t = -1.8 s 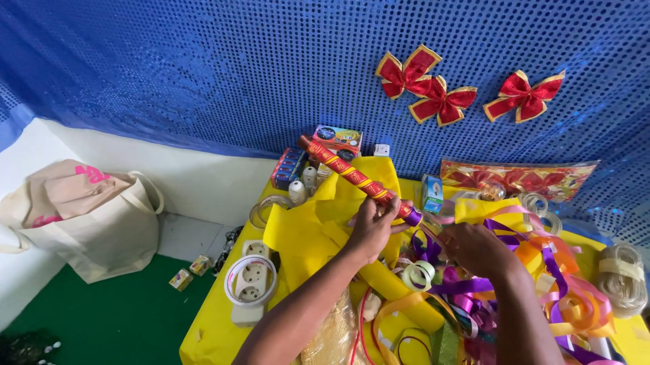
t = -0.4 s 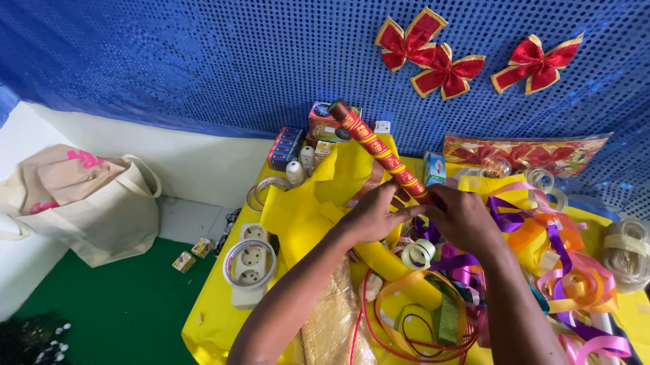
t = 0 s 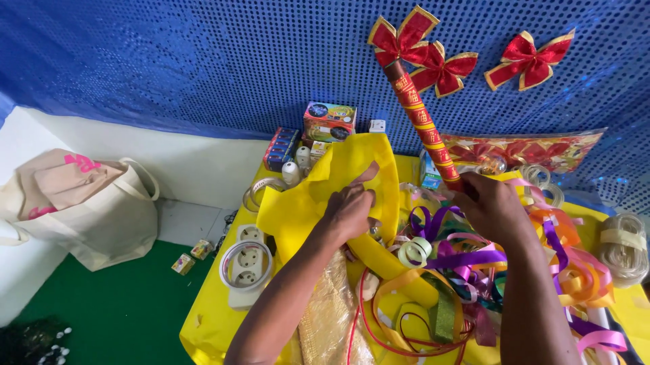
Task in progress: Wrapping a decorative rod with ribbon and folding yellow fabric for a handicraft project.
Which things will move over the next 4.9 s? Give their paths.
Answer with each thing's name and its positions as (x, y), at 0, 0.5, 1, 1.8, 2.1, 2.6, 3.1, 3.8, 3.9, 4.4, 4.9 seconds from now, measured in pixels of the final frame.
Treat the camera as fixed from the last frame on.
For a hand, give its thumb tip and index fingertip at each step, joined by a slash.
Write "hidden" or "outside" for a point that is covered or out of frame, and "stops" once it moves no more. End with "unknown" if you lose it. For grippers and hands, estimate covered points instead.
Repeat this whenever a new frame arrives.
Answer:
red and gold decorative rod: (427, 132) (416, 144) (421, 141) (424, 142) (422, 142) (414, 142) (418, 140) (422, 139) (423, 136) (421, 140) (421, 141)
yellow fabric sheet: (325, 193) (325, 191) (325, 190) (328, 187) (328, 188) (330, 189) (330, 188) (334, 192) (333, 195) (335, 202) (331, 201)
rolled yellow tube: (381, 259) (381, 259) (381, 259) (381, 259) (381, 259) (386, 258) (386, 253) (401, 246) (392, 262) (388, 277) (378, 256)
pink glitter ribbon strip: (366, 174) (363, 174) (360, 170) (363, 180) (363, 180) (363, 180) (363, 180) (373, 187) (371, 191) (382, 201) (381, 185)
green glitter ribbon: (443, 312) (443, 312) (443, 312) (443, 312) (443, 312) (443, 312) (443, 312) (445, 296) (444, 301) (434, 285) (434, 285)
left hand: (376, 222)/(370, 206) (364, 219)/(366, 206) (376, 217)/(371, 196) (390, 228)/(402, 223) (385, 220)/(396, 206) (354, 235)/(378, 217) (359, 236)/(376, 229) (366, 232)/(390, 224) (365, 252)/(384, 244) (405, 260)/(388, 251) (382, 215)/(400, 214)

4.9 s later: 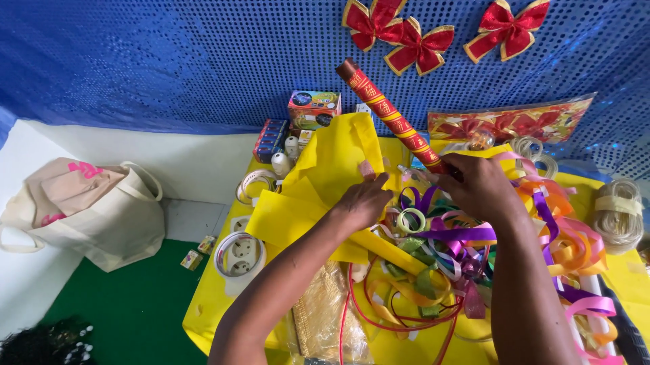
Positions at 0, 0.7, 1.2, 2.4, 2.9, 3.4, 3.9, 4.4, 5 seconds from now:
red and gold decorative rod: (399, 124) (397, 128) (398, 129) (404, 120) (402, 124) (397, 125) (398, 126) (350, 168) (343, 179)
rolled yellow tube: (368, 241) (368, 241) (366, 240) (355, 204) stops
pink glitter ribbon strip: (367, 171) (349, 198) (340, 175) (347, 174) stops
left hand: (371, 200)/(389, 199) (349, 170)/(350, 166) (350, 245)/(359, 229) (356, 225)/(352, 211) (347, 237)/(355, 222) (313, 200)/(318, 191) (368, 234)/(371, 237) (365, 181)/(356, 162) (353, 187)/(344, 176)
right hand: (437, 179)/(442, 167) (435, 181)/(442, 170) (435, 181)/(442, 170) (442, 178)/(447, 171) (439, 181)/(445, 171) (438, 179)/(442, 166) (438, 182)/(443, 171) (405, 204)/(403, 190) (417, 213)/(414, 211)

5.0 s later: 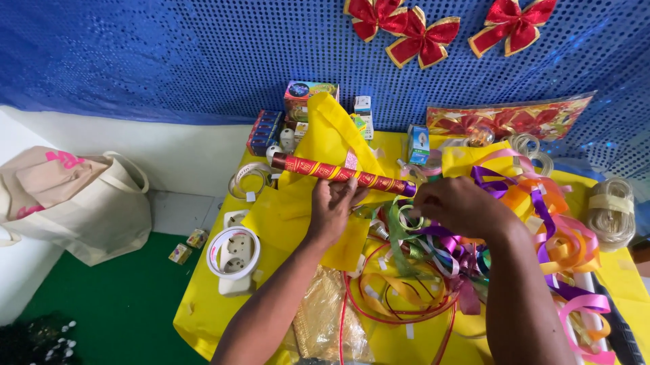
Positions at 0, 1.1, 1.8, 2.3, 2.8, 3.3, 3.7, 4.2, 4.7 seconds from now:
red and gold decorative rod: (344, 174) (345, 179) (357, 184) (394, 153) (398, 150) stops
rolled yellow tube: (357, 200) (357, 200) (357, 200) (356, 204) (338, 198) (339, 203) (330, 206) (311, 197) (321, 192)
left hand: (355, 182)/(345, 172) (355, 185)/(353, 178) (380, 204)/(373, 193) (358, 208)/(373, 198) (345, 203)/(350, 185) (365, 205)/(392, 180) (372, 215)/(395, 182) (359, 168)/(384, 151) (359, 189)/(386, 173)
right hand: (420, 210)/(416, 209) (440, 220)/(436, 219) (404, 196)/(397, 181) (428, 182)/(431, 165) (433, 182)/(436, 164) stops

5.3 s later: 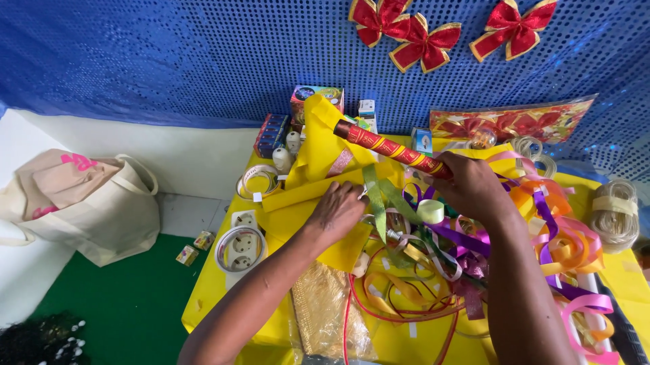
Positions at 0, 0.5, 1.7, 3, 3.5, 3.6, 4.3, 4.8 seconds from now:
red and gold decorative rod: (400, 153) (398, 154) (408, 146) (413, 144) stops
pink glitter ribbon strip: (339, 163) (338, 149) (333, 167) stops
green glitter ribbon: (382, 203) (382, 203) (406, 201) (391, 186) stops
pale green ribbon coil: (431, 212) (431, 212) (431, 212) hidden (459, 206) (458, 208) (458, 217) (446, 222)
left hand: (352, 208)/(359, 204) (346, 176)/(353, 169) (383, 209)/(396, 198) (425, 200)/(440, 187) (442, 206)/(450, 205) (436, 198)/(445, 196) (441, 223)/(441, 211) (438, 237)/(438, 234)
right hand: (434, 182)/(435, 165) (432, 182)/(433, 166) (440, 178)/(444, 161) (449, 177)/(452, 160) stops

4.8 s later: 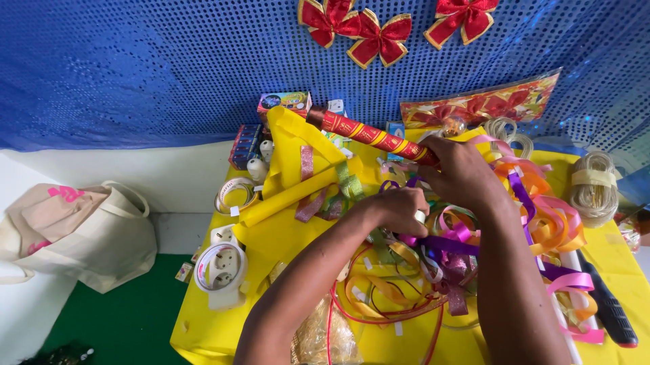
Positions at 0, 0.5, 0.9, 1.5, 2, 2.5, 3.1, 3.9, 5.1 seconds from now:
red and gold decorative rod: (379, 139) (377, 141) (385, 136) (399, 139) (397, 146) (393, 147) (391, 147) (388, 150) (377, 153)
teal ribbon piece: hidden hidden (421, 181) (285, 116) (285, 118) (285, 117) (293, 120) (289, 121) (284, 122)
left hand: (416, 231)/(417, 228) (426, 202)/(423, 206) (404, 175)/(410, 174) (280, 121)/(280, 106) (282, 123)/(282, 108) (284, 123)/(283, 107) (292, 127)/(291, 110) (294, 124)/(292, 108) (302, 127)/(286, 104)
right hand: (417, 172)/(421, 155) (416, 172)/(419, 155) (422, 171)/(426, 150) (430, 172)/(443, 166) (426, 175)/(439, 168) (423, 177)/(435, 170) (420, 176)/(431, 170) (419, 181)/(426, 172) (405, 183)/(416, 178)

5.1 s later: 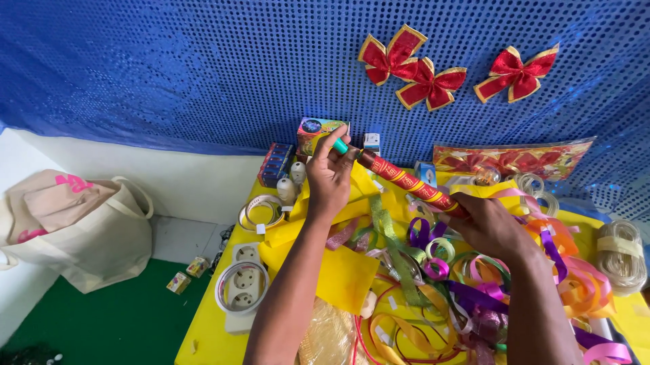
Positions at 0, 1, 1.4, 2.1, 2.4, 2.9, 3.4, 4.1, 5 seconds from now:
red and gold decorative rod: (418, 188) (378, 166) (372, 166) (396, 173) (393, 176) (396, 177) (410, 172) (409, 173) (419, 164)
teal ribbon piece: (340, 146) (289, 140) (281, 140) (311, 137) (305, 136) (305, 134) (310, 146) (333, 157) (321, 144)
left hand: (357, 154)/(346, 129) (320, 143)/(279, 123) (311, 140)/(272, 124) (319, 143)/(301, 119) (312, 141)/(297, 119) (313, 138)/(301, 115) (324, 143)/(323, 131) (354, 152)/(350, 143) (329, 140)/(340, 137)
right hand: (445, 221)/(455, 218) (455, 210)/(455, 210) (453, 204)/(460, 213) (444, 206)/(442, 196) (442, 205)/(439, 195) (446, 203)/(440, 197) (456, 200)/(451, 198) (457, 199)/(450, 202) (471, 192)/(468, 189)

